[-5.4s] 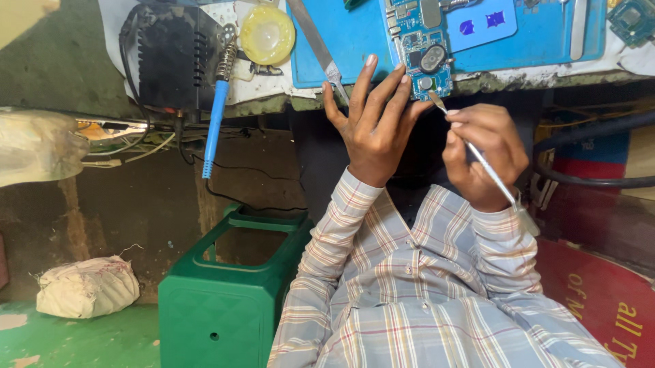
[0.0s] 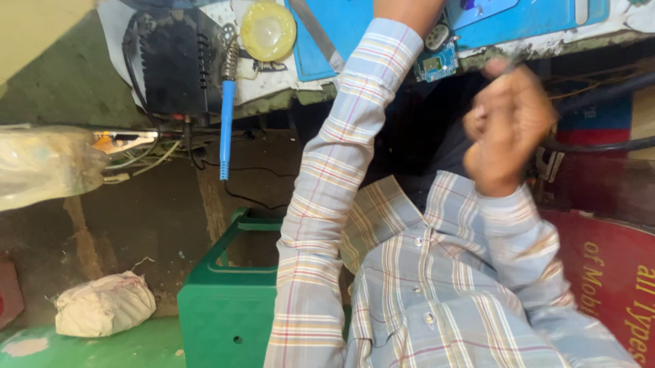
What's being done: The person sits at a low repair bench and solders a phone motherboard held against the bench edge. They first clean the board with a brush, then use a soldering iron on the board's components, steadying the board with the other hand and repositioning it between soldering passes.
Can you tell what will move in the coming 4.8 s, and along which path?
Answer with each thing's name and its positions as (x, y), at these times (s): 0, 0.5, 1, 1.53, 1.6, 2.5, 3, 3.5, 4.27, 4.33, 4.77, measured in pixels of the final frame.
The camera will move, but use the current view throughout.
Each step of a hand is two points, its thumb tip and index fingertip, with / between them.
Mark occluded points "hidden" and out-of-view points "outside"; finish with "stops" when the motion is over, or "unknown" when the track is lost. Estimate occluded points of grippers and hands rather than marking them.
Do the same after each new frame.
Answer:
thin metal spatula tool: hidden (544, 55) outside outside outside outside outside outside hidden hidden hidden
small metal shield cover: hidden (487, 10) (487, 10) (487, 10) (487, 12) (495, 31) (493, 53) (508, 61) hidden hidden hidden
right hand: (488, 99)/(477, 89) (517, 90)/(521, 71) (551, 28)/(548, 19) (511, 15)/outside (496, 27)/(495, 9) (512, 34)/(504, 24) (495, 63)/(496, 35) (511, 68)/(517, 57) unknown

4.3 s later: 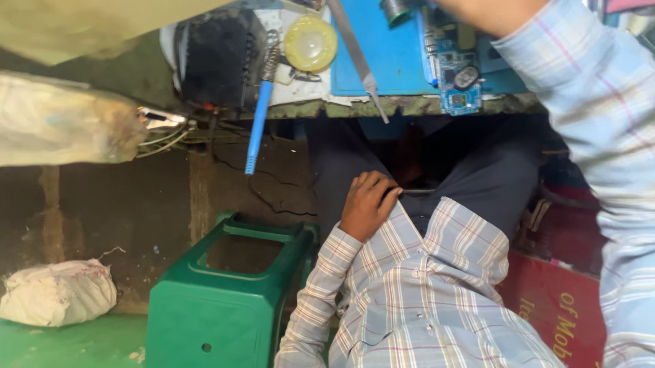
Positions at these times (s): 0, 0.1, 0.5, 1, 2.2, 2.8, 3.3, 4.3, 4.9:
thin metal spatula tool: hidden hidden hidden hidden (573, 44) (560, 31) (559, 52) stops
silver craft knife: (587, 28) (587, 28) (587, 28) (587, 28) (587, 28) hidden hidden (552, 214) (550, 238)
left hand: (399, 192)/(394, 188) (398, 191)/(393, 187) (400, 190)/(395, 188) (397, 191)/(392, 188) (391, 189)/(385, 186) (384, 190)/(378, 187) (384, 187)/(378, 184) (461, 186)/(470, 181) (483, 217)/(474, 197)

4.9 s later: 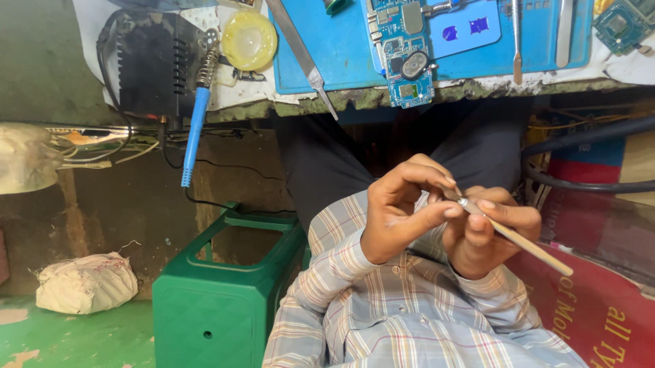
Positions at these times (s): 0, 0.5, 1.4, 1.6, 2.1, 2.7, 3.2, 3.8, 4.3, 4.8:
blue-handled soldering iron: (199, 110) (199, 110) (199, 110) (199, 110) (199, 110) (199, 110) (199, 110) (199, 110) (212, 133) (514, 168)
silver craft knife: (510, 234) (449, 219) (446, 149) (446, 150) (440, 149) (477, 127) (542, 8) (526, 38) stops
left hand: (453, 209)/(443, 189) (425, 180)/(425, 163) (409, 65)/(408, 28) (384, 69)/(405, 30) (384, 67)/(403, 30) (386, 63)/(407, 27) (365, 181)/(365, 169) (362, 161)/(351, 141) (359, 161)/(341, 141) (398, 300)/(410, 267)
right hand: (475, 220)/(492, 208) (458, 204)/(436, 184) (436, 151)/(431, 122) (436, 148)/(430, 119) (431, 145)/(428, 120) (478, 144)/(487, 108) (544, 42)/(547, 19) (289, 172)/(264, 151) (246, 148)/(221, 135) (540, 195)/(555, 175)

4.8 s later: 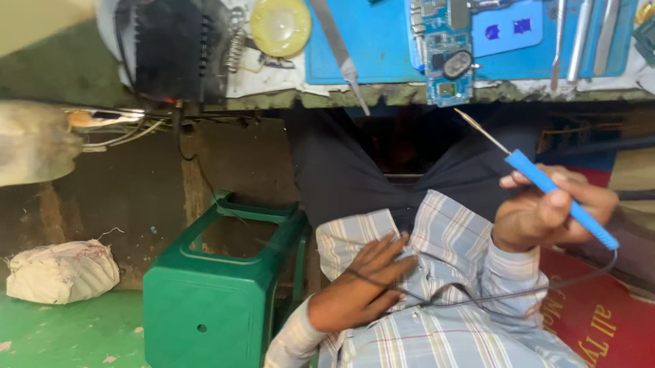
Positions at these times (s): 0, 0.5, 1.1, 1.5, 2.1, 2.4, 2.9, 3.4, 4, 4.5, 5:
blue-handled soldering iron: (532, 172) (508, 162) (509, 166) (512, 164) (499, 172) (500, 170) (481, 174) (514, 159) (538, 136) (534, 142) (504, 162)
left hand: (405, 297)/(417, 265) (404, 149)/(390, 115) (419, 107)/(411, 84) (412, 99)/(409, 82) (412, 99)/(411, 78) (411, 98)/(412, 77) (411, 97)/(413, 76) (411, 94)/(415, 71) (407, 93)/(414, 69) unknown
right hand: (555, 199)/(566, 180) (520, 191)/(541, 168) (529, 192)/(546, 173) (530, 191)/(550, 172) (511, 195)/(531, 183) (513, 192)/(536, 180) (473, 190)/(492, 186) (525, 173)/(543, 167) (570, 149)/(567, 146) (562, 155)/(563, 150) (513, 177)/(532, 169)

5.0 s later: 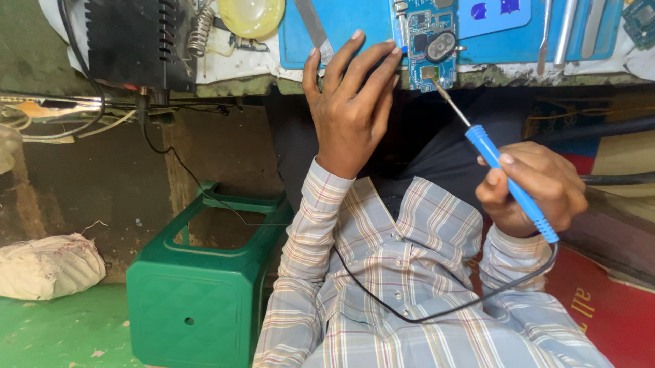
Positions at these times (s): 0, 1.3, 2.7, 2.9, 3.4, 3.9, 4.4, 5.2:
blue-handled soldering iron: (488, 150) (508, 129) (493, 142) (493, 145) (488, 148) (486, 150) (480, 152) (485, 156)
left hand: (392, 76)/(397, 53) (388, 77)/(393, 54) (404, 95)/(389, 58) (404, 96)/(390, 58) unknown
right hand: (498, 165)/(517, 157) (525, 154)/(541, 131) (507, 159)/(522, 145) (503, 160)/(519, 149) (496, 166)/(517, 153) (494, 164)/(512, 154) (476, 172)/(495, 158) (487, 174)/(500, 150)

